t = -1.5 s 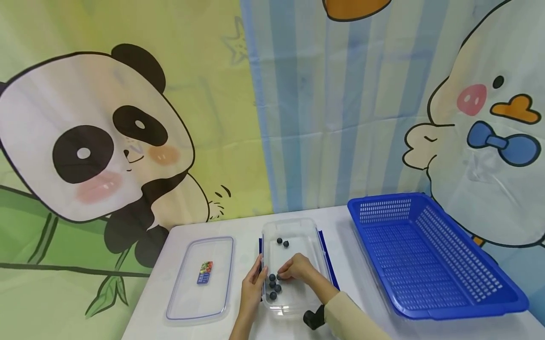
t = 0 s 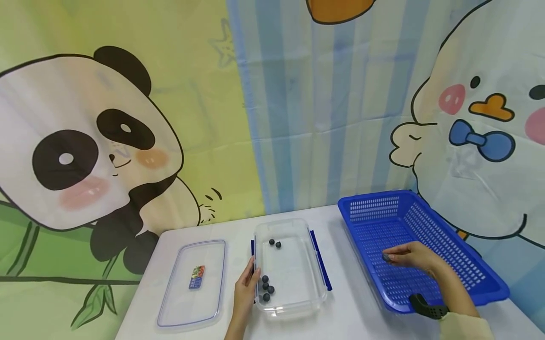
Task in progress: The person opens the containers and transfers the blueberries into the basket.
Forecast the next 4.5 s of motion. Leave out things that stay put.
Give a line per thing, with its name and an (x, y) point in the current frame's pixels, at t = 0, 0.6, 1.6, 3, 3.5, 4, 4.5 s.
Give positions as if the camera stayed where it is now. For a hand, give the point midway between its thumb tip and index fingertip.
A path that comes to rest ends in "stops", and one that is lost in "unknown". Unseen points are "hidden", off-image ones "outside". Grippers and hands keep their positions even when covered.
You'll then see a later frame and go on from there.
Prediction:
blueberry: (385, 257) (390, 270) (384, 278) stops
right hand: (387, 259) (393, 272) (377, 238) (270, 284) (271, 286) stops

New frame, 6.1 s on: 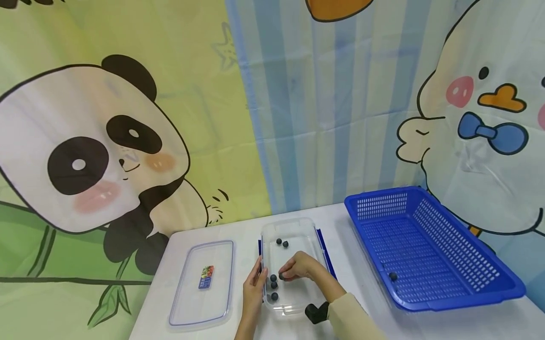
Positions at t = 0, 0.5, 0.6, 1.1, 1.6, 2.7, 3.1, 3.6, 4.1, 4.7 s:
blueberry: (281, 276) (305, 248) (317, 239) (378, 228) (387, 249) (383, 257) stops
right hand: (279, 276) (305, 246) (318, 239) (378, 230) (388, 251) (334, 243) (282, 277) (275, 290) (275, 297) (274, 297)

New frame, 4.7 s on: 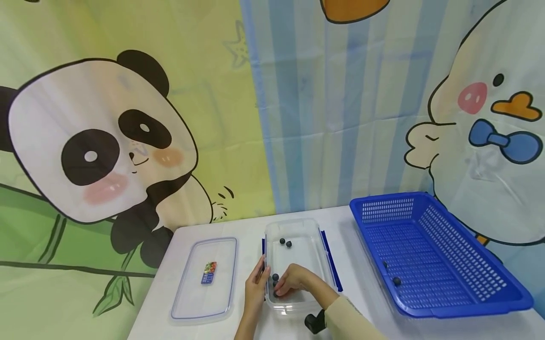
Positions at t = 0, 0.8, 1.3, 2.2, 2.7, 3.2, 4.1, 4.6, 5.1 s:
blueberry: (276, 294) (324, 253) (394, 259) (408, 298) stops
right hand: (275, 295) (324, 253) (392, 258) (415, 280) (395, 258) (299, 267) (274, 277) (277, 282) (278, 282)

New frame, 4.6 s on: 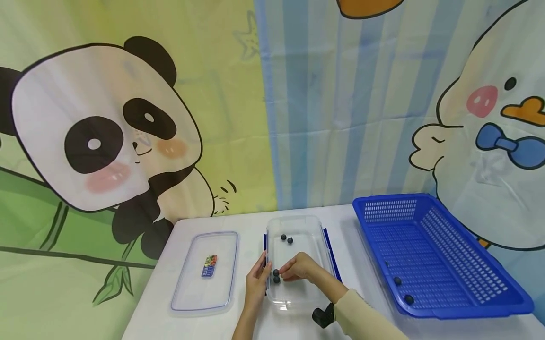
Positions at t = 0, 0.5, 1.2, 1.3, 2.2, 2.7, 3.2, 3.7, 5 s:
blueberry: (276, 280) (276, 280) (276, 281) (276, 281) (314, 251) (389, 241) (405, 255) (406, 266) (394, 272)
right hand: (278, 277) (279, 278) (275, 283) (275, 283) (315, 252) (390, 242) (405, 259) (409, 268) (302, 259)

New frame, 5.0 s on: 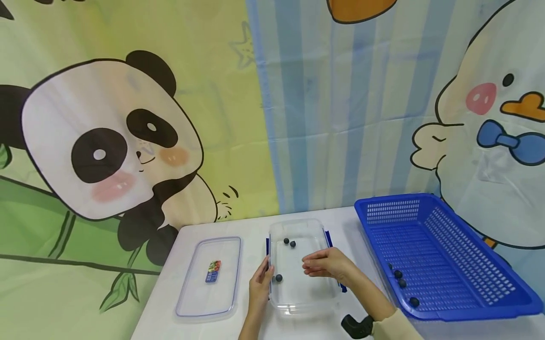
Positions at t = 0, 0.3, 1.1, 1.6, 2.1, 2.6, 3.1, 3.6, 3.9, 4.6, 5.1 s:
blueberry: (278, 278) (278, 278) (278, 278) (278, 279) (278, 278) (288, 266) (336, 239) (386, 232) (391, 245) (389, 261) hidden
right hand: (304, 262) (287, 275) (282, 276) (277, 278) (276, 278) (288, 265) (336, 238) (387, 233) (393, 247) (397, 250) (342, 215)

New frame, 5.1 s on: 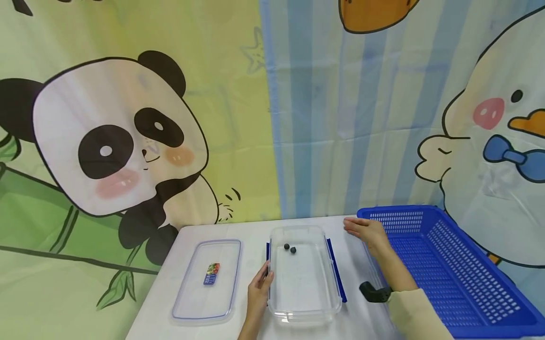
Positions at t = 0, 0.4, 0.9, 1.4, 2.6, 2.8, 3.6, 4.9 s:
blueberry: (293, 249) (293, 249) (293, 249) (292, 250) (291, 244) (293, 231) (390, 228) (402, 269)
right hand: (345, 223) (298, 227) (292, 239) (291, 246) (290, 241) (293, 228) (388, 227) unknown

